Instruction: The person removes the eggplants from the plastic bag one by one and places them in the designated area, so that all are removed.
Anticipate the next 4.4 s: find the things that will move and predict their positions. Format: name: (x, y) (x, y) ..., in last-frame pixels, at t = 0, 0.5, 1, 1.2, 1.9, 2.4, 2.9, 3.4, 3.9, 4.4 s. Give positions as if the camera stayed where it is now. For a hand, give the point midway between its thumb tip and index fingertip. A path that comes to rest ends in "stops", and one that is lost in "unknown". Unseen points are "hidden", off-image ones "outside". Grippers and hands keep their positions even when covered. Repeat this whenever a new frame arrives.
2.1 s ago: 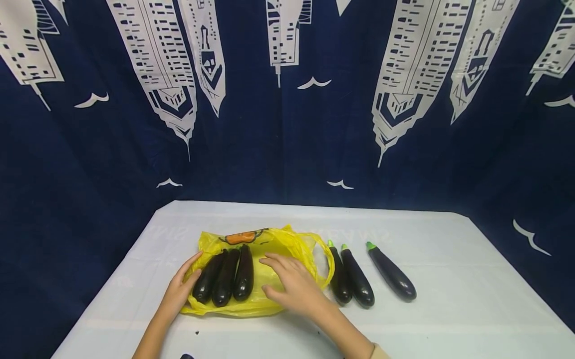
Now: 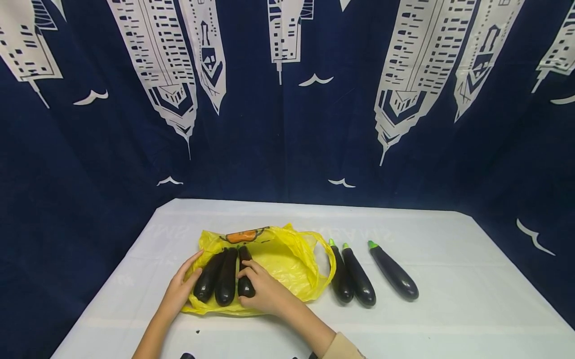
dark purple eggplant: (246, 272) (249, 273) (256, 277) (259, 277) (274, 281) (292, 283) (306, 284) (324, 283) (343, 274) (366, 263)
right hand: (244, 289) (248, 290) (254, 293) (257, 294) (276, 300) (294, 302) (311, 306) (331, 307) (352, 298) (373, 281)

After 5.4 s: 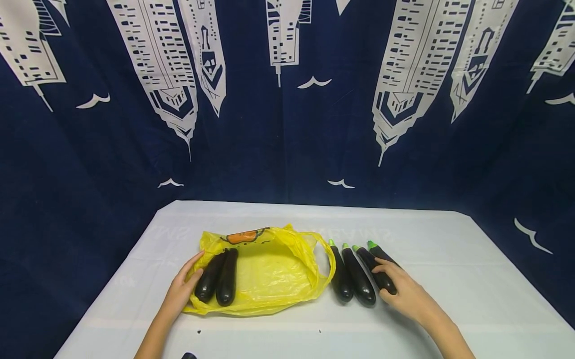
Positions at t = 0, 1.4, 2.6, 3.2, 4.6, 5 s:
right hand: (383, 281) (374, 281) (328, 289) (292, 291) (227, 288) (223, 291)

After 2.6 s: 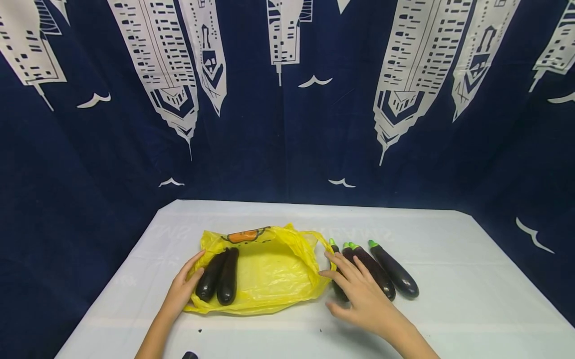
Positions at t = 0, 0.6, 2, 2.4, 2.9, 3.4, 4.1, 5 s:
dark purple eggplant: (228, 277) (228, 277) (228, 277) (227, 276) (228, 277) (230, 277) (236, 277) (248, 283)
right hand: (329, 288) (293, 290) (227, 288) (224, 290) (225, 294) (229, 296) (235, 293) (247, 301)

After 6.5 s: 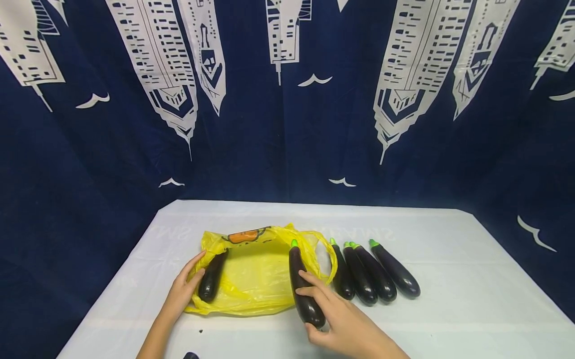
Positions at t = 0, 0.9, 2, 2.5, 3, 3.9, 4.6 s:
dark purple eggplant: (305, 286) (351, 269) (414, 251) (413, 259) (410, 260) (410, 262) (416, 266)
right hand: (306, 310) (352, 284) (417, 253) (418, 264) (415, 269) (415, 268) (401, 264)

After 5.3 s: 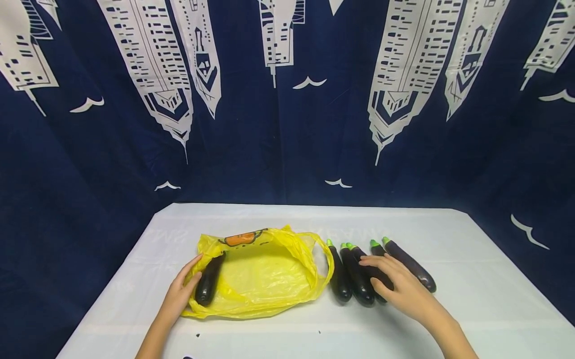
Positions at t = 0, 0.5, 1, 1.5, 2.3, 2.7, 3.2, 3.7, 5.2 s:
right hand: (372, 271) (350, 285) (327, 299) (297, 302) (250, 289) (227, 286) (213, 283) (206, 285) (209, 299)

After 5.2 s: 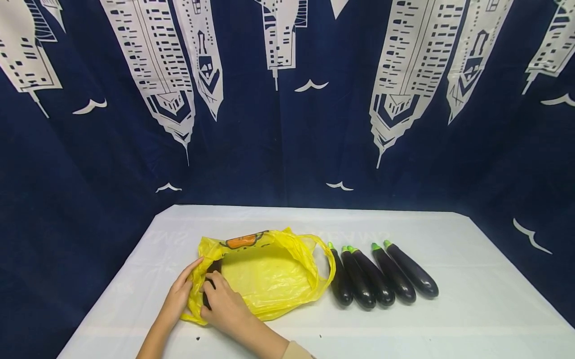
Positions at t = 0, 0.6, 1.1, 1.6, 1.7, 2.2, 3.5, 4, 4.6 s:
dark purple eggplant: (211, 284) (213, 286) (220, 287) (226, 288) (228, 289) (240, 291) (287, 290) (310, 287) (349, 269)
right hand: (210, 301) (211, 305) (219, 307) (225, 310) (227, 310) (241, 312) (292, 313) (317, 315) (357, 296)

